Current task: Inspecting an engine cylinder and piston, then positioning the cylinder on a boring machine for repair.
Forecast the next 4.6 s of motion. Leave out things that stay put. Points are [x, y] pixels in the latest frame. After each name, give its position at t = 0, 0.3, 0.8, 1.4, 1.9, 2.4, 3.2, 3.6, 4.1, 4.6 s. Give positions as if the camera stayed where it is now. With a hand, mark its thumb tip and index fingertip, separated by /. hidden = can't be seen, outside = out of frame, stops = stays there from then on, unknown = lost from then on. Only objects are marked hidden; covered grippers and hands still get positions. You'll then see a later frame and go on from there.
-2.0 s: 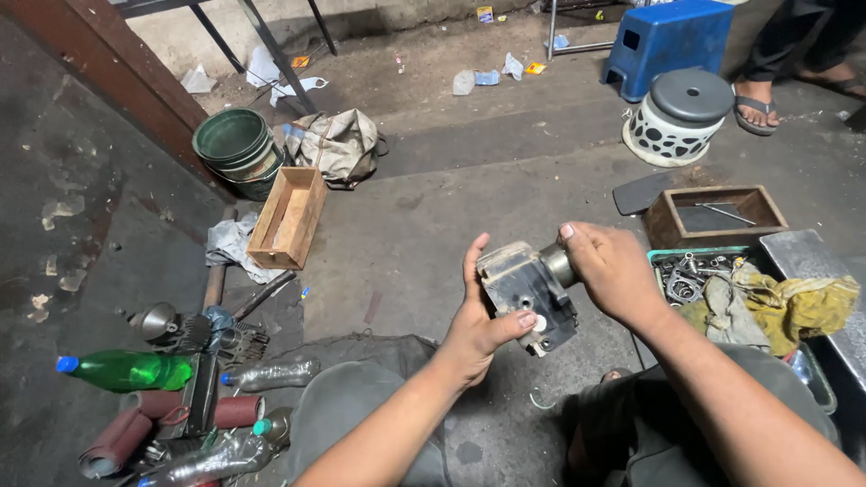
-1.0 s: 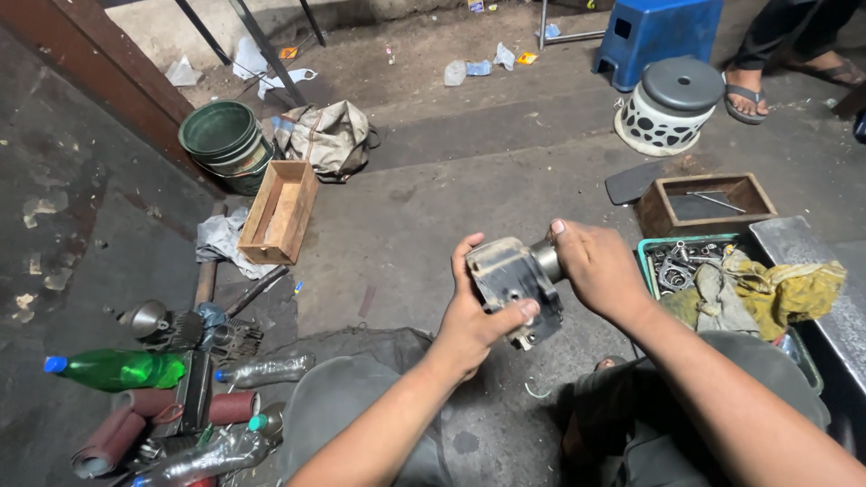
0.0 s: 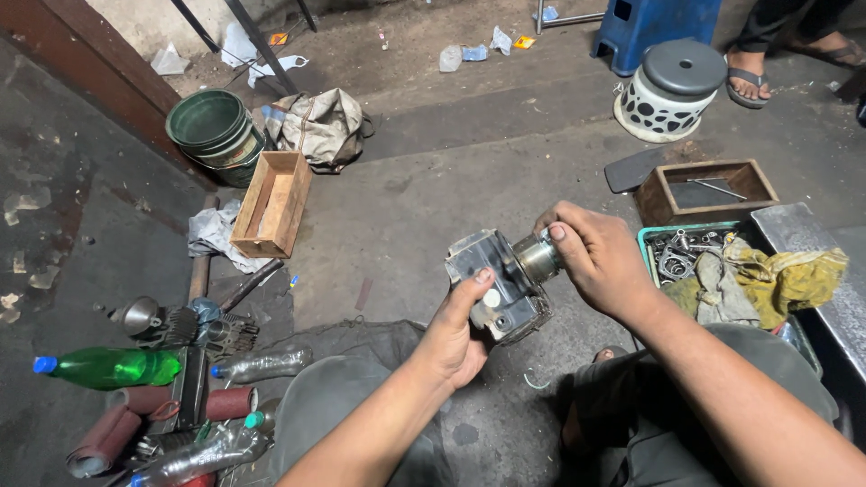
finned metal engine cylinder block: [497, 284] [489, 279] [485, 279] [486, 283] [495, 267] [485, 267] [478, 264] [477, 266] [480, 273] [481, 306]
silver metal piston: [549, 252] [544, 236] [543, 243] [542, 248] [542, 241] [560, 222] [522, 231] [557, 199] [586, 221] [576, 258]
left hand: [486, 274]/[503, 260] [466, 261]/[498, 252] [467, 263]/[493, 252] [472, 267]/[495, 258] [493, 254]/[462, 222] [483, 257]/[455, 224] [466, 247]/[479, 237] [460, 252]/[478, 239] [449, 258]/[483, 241] [416, 288]/[477, 226]
right hand: [550, 224]/[549, 234] [549, 242]/[544, 209] [559, 260]/[539, 220] [551, 267]/[533, 223] [547, 202]/[539, 228] [575, 191]/[562, 209] [529, 238]/[508, 206] [564, 201]/[552, 189] [603, 191]/[549, 194] [616, 212]/[542, 219]

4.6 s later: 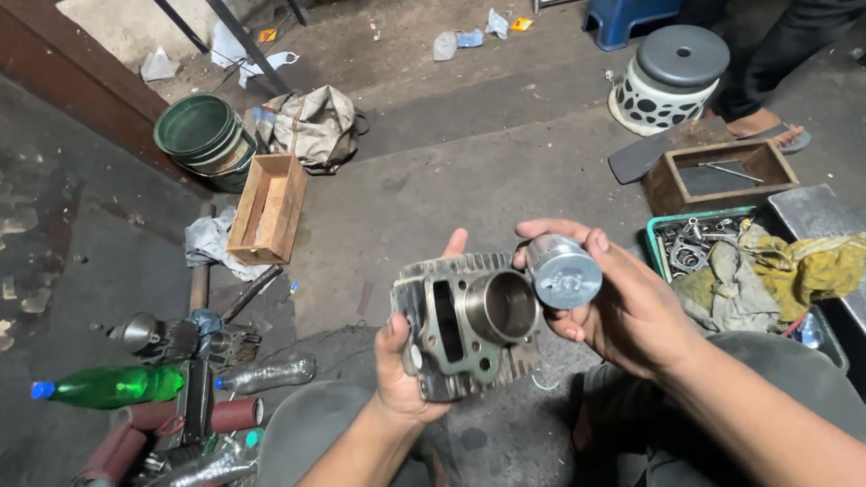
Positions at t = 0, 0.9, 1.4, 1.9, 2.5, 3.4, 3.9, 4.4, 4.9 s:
finned metal engine cylinder block: [465, 326] [457, 266] [465, 269] [473, 269] [464, 307] [588, 247] [558, 279] [503, 225] [479, 239]
silver metal piston: [563, 272] [530, 221] [524, 229] [531, 233] [537, 317] [572, 239] [542, 265] hidden hidden
left hand: [394, 316]/[461, 238] [428, 255]/[433, 205] [442, 257]/[439, 212] [462, 258]/[434, 214] [420, 307]/[475, 204] [572, 360]/[488, 211] [563, 343]/[489, 220] [532, 299]/[445, 180] [479, 276]/[425, 208]
right hand: [603, 223]/[527, 230] [532, 257]/[525, 193] [539, 235]/[524, 193] [538, 238]/[523, 211] [570, 352]/[530, 228] [614, 208]/[559, 210] [571, 225]/[521, 230] [540, 250]/[506, 255] [546, 231]/[506, 234]

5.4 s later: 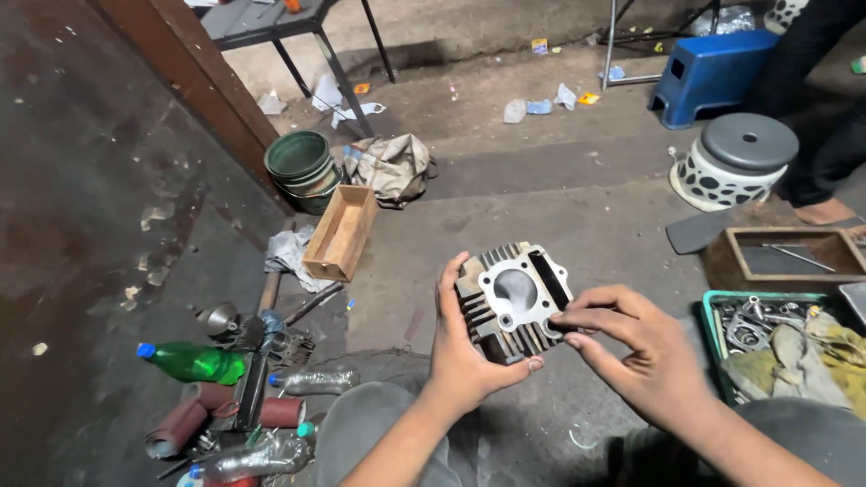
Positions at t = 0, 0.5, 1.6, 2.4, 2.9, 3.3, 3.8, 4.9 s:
finned metal engine cylinder block: [513, 302] [525, 325] [523, 330] [520, 324] [525, 325] [523, 321] [532, 335] [534, 333]
left hand: [539, 362]/[458, 255] [548, 381]/[493, 276] [545, 380]/[485, 281] [546, 370]/[480, 277] [550, 378]/[492, 277] [545, 370]/[483, 271] [557, 386]/[505, 282] [554, 384]/[503, 281]
right hand: [575, 340]/[564, 311] [567, 367]/[562, 332] [567, 369]/[552, 336] [564, 360]/[556, 330] [572, 372]/[567, 347] [563, 370]/[531, 317] [556, 381]/[539, 320] [556, 345]/[538, 329]

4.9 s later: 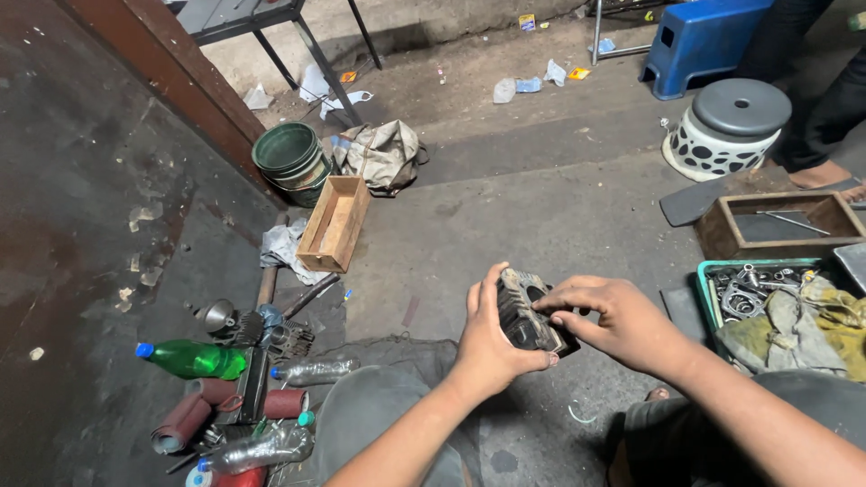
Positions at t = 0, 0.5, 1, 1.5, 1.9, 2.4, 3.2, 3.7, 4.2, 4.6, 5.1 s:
finned metal engine cylinder block: [533, 313] [538, 332] [536, 334] [536, 337] [540, 333] [531, 334] [535, 338] [534, 339] [532, 338] [530, 323] [521, 320]
left hand: [556, 362]/[499, 262] [558, 384]/[508, 276] [554, 384]/[508, 278] [556, 389]/[511, 279] [554, 386]/[507, 278] [552, 381]/[504, 279] [554, 388]/[508, 283] [549, 392]/[513, 289] [543, 388]/[503, 288] [545, 375]/[494, 272] [539, 369]/[488, 268]
right hand: [557, 323]/[538, 308] [557, 342]/[554, 323] [549, 333]/[551, 321] [551, 337]/[551, 320] [600, 278]/[590, 250] [551, 342]/[550, 322] [550, 340]/[554, 332] [549, 342]/[552, 334] [585, 318]/[584, 304] [583, 313]/[569, 301] [567, 359]/[563, 330]

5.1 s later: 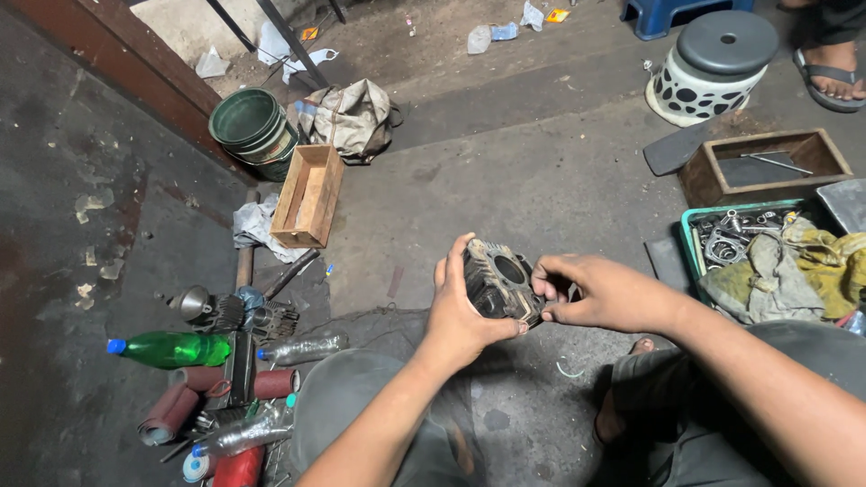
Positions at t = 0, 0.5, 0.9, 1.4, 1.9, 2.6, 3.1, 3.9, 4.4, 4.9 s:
finned metal engine cylinder block: [501, 284] [499, 287] [482, 275] [491, 284] [488, 287] [501, 302] [490, 290] [500, 294] [501, 288] [518, 283]
left hand: [522, 331]/[463, 233] [521, 336]/[469, 236] [510, 310]/[440, 232] [514, 325]/[451, 237] [514, 324]/[448, 239] [519, 336]/[464, 252] [513, 327]/[452, 243] [517, 333]/[459, 246] [517, 338]/[456, 238] [530, 348]/[477, 226]
right hand: [550, 319]/[544, 290] [547, 326]/[541, 302] [531, 298]/[516, 274] [541, 314]/[529, 287] [535, 313]/[516, 279] [544, 327]/[529, 301] [538, 319]/[524, 289] [547, 296]/[540, 282] [580, 241]/[566, 213] [554, 256]/[514, 264]

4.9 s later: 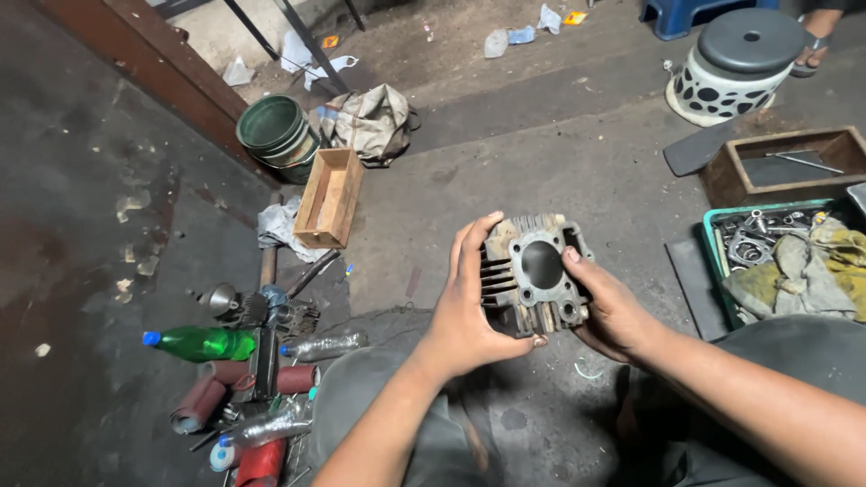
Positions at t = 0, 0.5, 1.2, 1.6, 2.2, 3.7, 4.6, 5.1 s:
finned metal engine cylinder block: [533, 275] [390, 356] outside outside outside outside outside outside
silver metal piston: hidden [378, 343] hidden hidden hidden outside outside outside
left hand: [541, 340]/[494, 214] [429, 415]/[285, 329] outside outside outside outside outside outside
right hand: [572, 250]/[530, 256] [418, 307]/[385, 260] outside outside outside outside outside outside

